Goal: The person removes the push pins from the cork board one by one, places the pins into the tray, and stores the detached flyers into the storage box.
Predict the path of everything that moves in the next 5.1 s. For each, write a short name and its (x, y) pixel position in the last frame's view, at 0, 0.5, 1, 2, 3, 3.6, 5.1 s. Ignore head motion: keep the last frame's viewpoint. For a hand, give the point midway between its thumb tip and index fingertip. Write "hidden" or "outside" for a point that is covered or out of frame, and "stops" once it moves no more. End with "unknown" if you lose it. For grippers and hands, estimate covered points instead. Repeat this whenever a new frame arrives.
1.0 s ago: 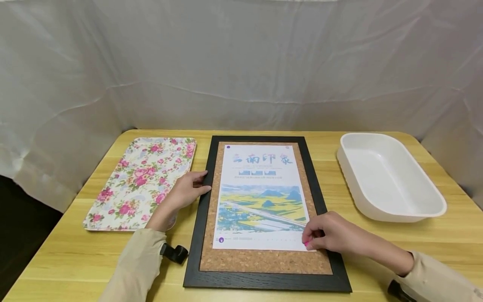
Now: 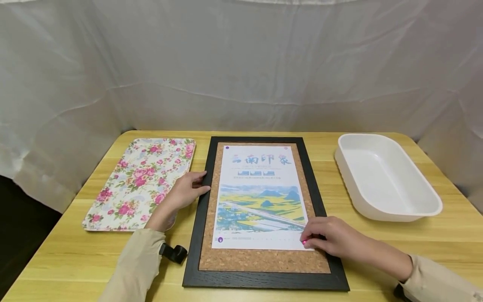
pink push pin: (305, 242) (305, 243) (305, 244) (302, 234) (305, 223) (305, 202) (324, 148)
right hand: (304, 244) (304, 245) (303, 247) (303, 235) (305, 226) (304, 205) (324, 150)

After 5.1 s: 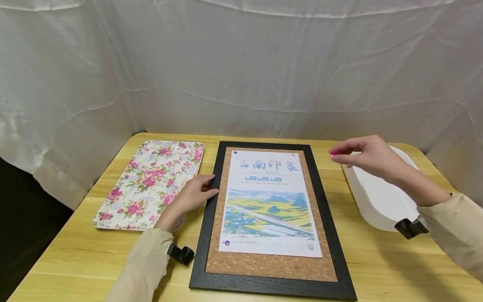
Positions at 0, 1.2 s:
pink push pin: (333, 155) (371, 128)
right hand: (332, 157) (368, 128)

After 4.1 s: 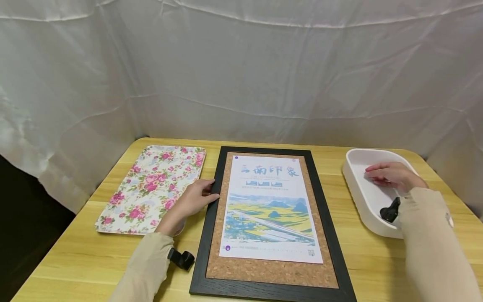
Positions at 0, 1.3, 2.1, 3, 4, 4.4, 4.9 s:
right hand: (366, 173) (339, 134) (274, 185) (235, 239) (231, 249) stops

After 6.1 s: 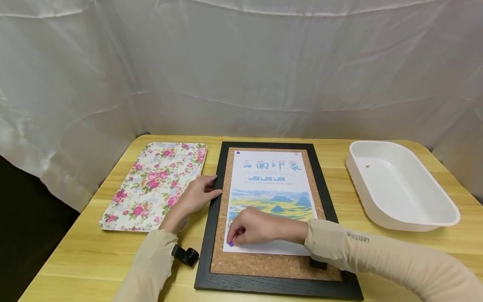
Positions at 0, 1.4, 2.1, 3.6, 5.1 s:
purple push pin: (231, 243) (231, 244) hidden (248, 215) (302, 139)
right hand: (232, 244) (231, 247) (232, 248) (249, 220) (302, 144)

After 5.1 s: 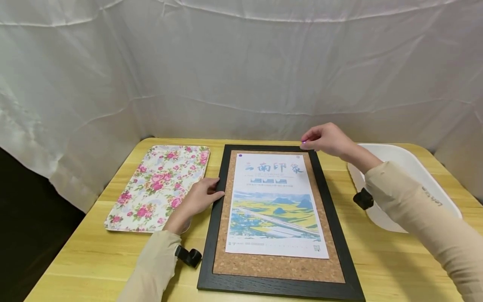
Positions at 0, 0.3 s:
purple push pin: (303, 142) (317, 136)
right hand: (303, 146) (317, 138)

